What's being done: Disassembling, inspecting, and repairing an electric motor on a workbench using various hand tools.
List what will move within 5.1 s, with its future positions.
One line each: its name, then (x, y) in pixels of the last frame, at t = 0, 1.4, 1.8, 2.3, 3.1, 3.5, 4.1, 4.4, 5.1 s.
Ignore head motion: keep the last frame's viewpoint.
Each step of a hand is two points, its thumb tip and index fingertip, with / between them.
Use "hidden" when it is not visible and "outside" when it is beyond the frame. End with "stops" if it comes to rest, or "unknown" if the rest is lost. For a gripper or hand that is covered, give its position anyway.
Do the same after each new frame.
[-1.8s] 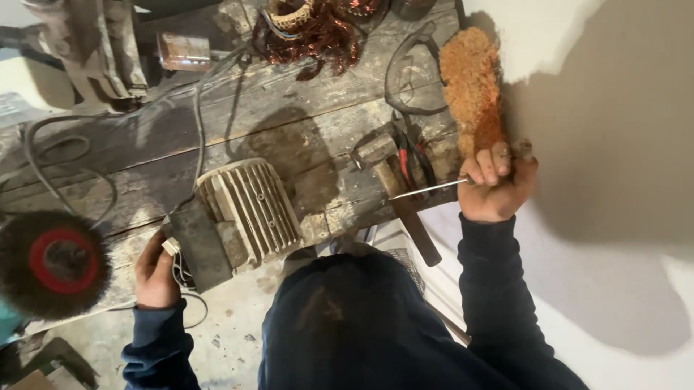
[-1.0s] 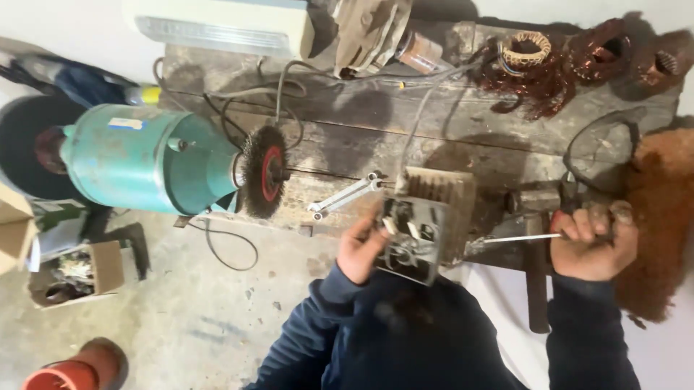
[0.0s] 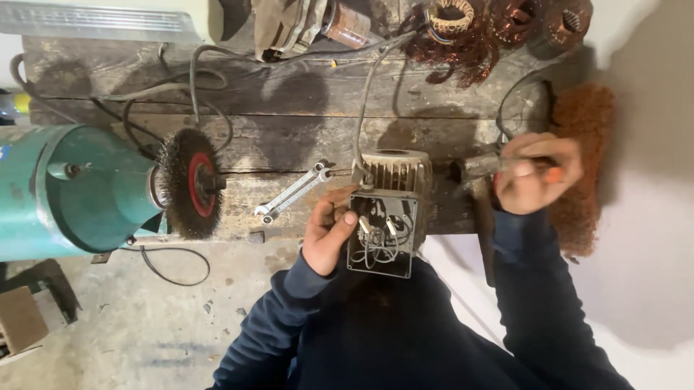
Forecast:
finned electric motor with open terminal box: (390, 211) (404, 203) stops
screwdriver with black and orange handle: (520, 168) (448, 167) stops
small black terminal block: (380, 224) (383, 220) (390, 226) (394, 228) (406, 235) (409, 233) stops
left hand: (352, 217)/(353, 188) (380, 234)/(374, 208) (385, 226)/(383, 209) (388, 223)/(384, 205) (386, 221)/(393, 219) (388, 215)/(392, 233) (312, 220)/(315, 220) (368, 238)/(359, 207) (385, 223)/(391, 226)
right hand: (524, 159)/(532, 151) (392, 227)/(396, 214) (395, 228)/(399, 206) (400, 224)/(404, 210) (409, 232)/(410, 212) (403, 228)/(412, 216) stops

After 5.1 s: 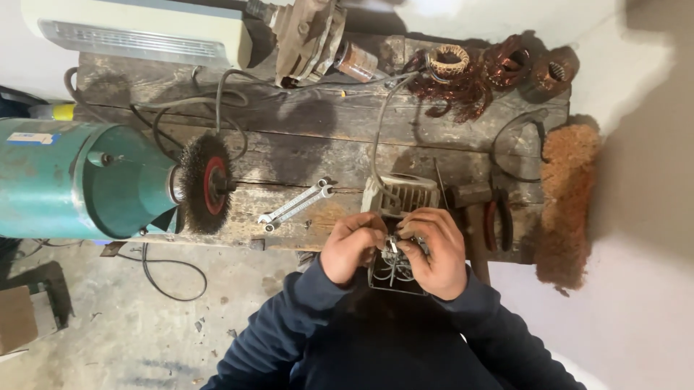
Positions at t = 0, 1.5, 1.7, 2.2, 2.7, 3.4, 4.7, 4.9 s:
small black terminal block: (397, 234) (404, 252) (409, 253) (398, 254) (398, 251) (395, 249) (470, 240) (482, 242)
left hand: (378, 237)/(384, 240) (378, 261)/(380, 241) (399, 257)/(402, 247) (387, 252)/(389, 247) (373, 251)/(370, 246) (388, 248)/(382, 249) (338, 241)/(348, 244) (336, 237)/(347, 242)
right hand: (396, 242)/(405, 230) (396, 256)/(414, 235) (395, 261)/(413, 242) (389, 262)/(401, 248) (394, 254)/(407, 243) (391, 257)/(402, 246) (477, 249)/(477, 227) (490, 251)/(488, 229)

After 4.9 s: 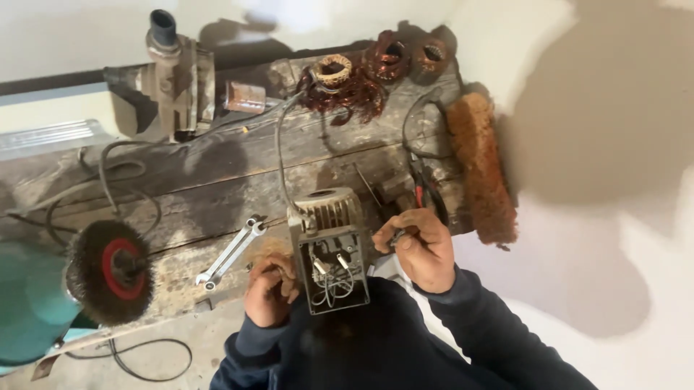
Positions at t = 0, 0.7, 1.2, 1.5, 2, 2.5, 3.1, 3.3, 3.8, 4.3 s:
left hand: (274, 275)/(288, 275) (212, 316)/(248, 272) outside/(270, 324) outside/(254, 366) outside outside outside outside outside outside
right hand: (406, 243)/(398, 222) (416, 319)/(406, 319) (301, 389)/(285, 377) outside outside outside outside outside outside outside

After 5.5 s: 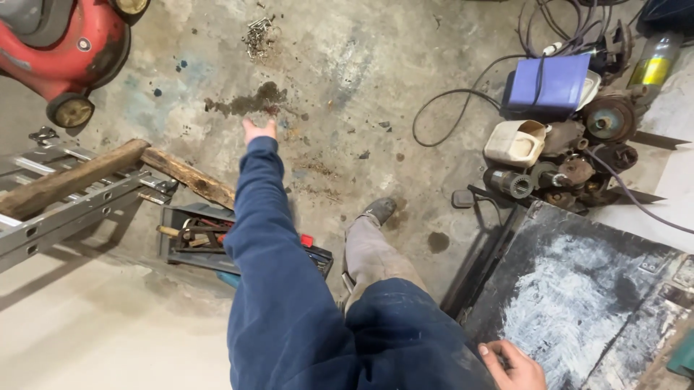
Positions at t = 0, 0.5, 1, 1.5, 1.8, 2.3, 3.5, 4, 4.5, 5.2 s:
left hand: (282, 98)/(249, 93) (430, 238)/(429, 234) (481, 289)/(487, 297) (497, 85)/(490, 103) (559, 68)/(545, 67) (517, 353)/(510, 346) outside outside outside outside
right hand: (483, 349)/(488, 351) (483, 344)/(484, 330) (476, 323)/(491, 305) (457, 344)/(464, 330) (466, 349)/(477, 334) (468, 375)/(471, 364) outside outside outside outside

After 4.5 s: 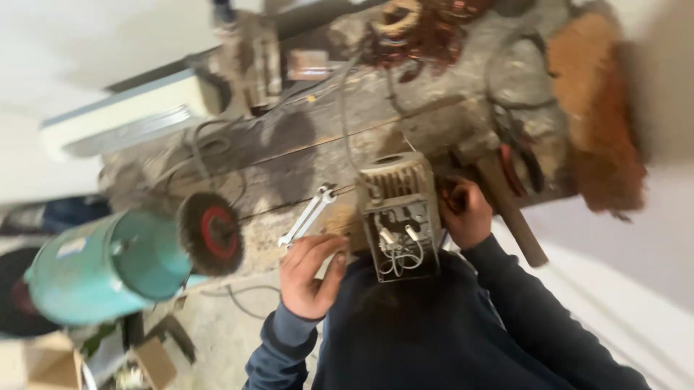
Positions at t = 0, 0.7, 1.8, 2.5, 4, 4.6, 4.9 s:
screwdriver with black and orange handle: (439, 184) (388, 145) stops
pliers with red and black handles: (516, 157) (512, 142) (463, 247) (449, 245) (447, 250) (444, 244) (440, 243)
left hand: (342, 256)/(345, 242) (340, 218)/(342, 201) (411, 306)/(424, 268) (411, 308)/(426, 271) (409, 300)/(421, 272) (408, 299)/(420, 270) (411, 299)/(426, 266)
right hand: (442, 201)/(456, 194) (501, 159)/(529, 130) (513, 277)/(510, 264) (489, 264)/(500, 257) (460, 268)/(487, 253) (448, 264)/(477, 232) (451, 249)/(470, 204)

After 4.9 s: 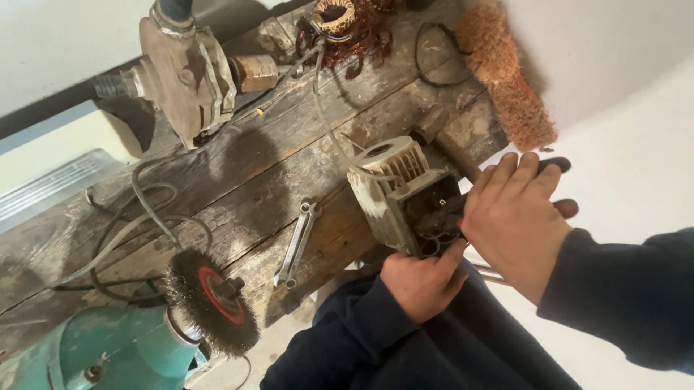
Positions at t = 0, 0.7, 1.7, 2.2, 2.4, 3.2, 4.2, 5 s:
pliers with red and black handles: (483, 206) (478, 215) (472, 207) (470, 211) (468, 220) (509, 176) (437, 169) (455, 165)
left hand: (460, 274)/(463, 236) (460, 277)/(463, 241) (459, 270)/(463, 239) (459, 270)/(463, 241) (459, 270)/(463, 243) (455, 272)/(458, 244) (328, 217)/(333, 210) (314, 129)/(321, 142)
right hand: (487, 209)/(496, 161) (480, 227)/(480, 203) (484, 215)/(483, 192) (471, 222)/(479, 195) (476, 234)/(496, 219) (502, 196)/(495, 180) (431, 181)/(426, 148) (420, 259)/(432, 178)

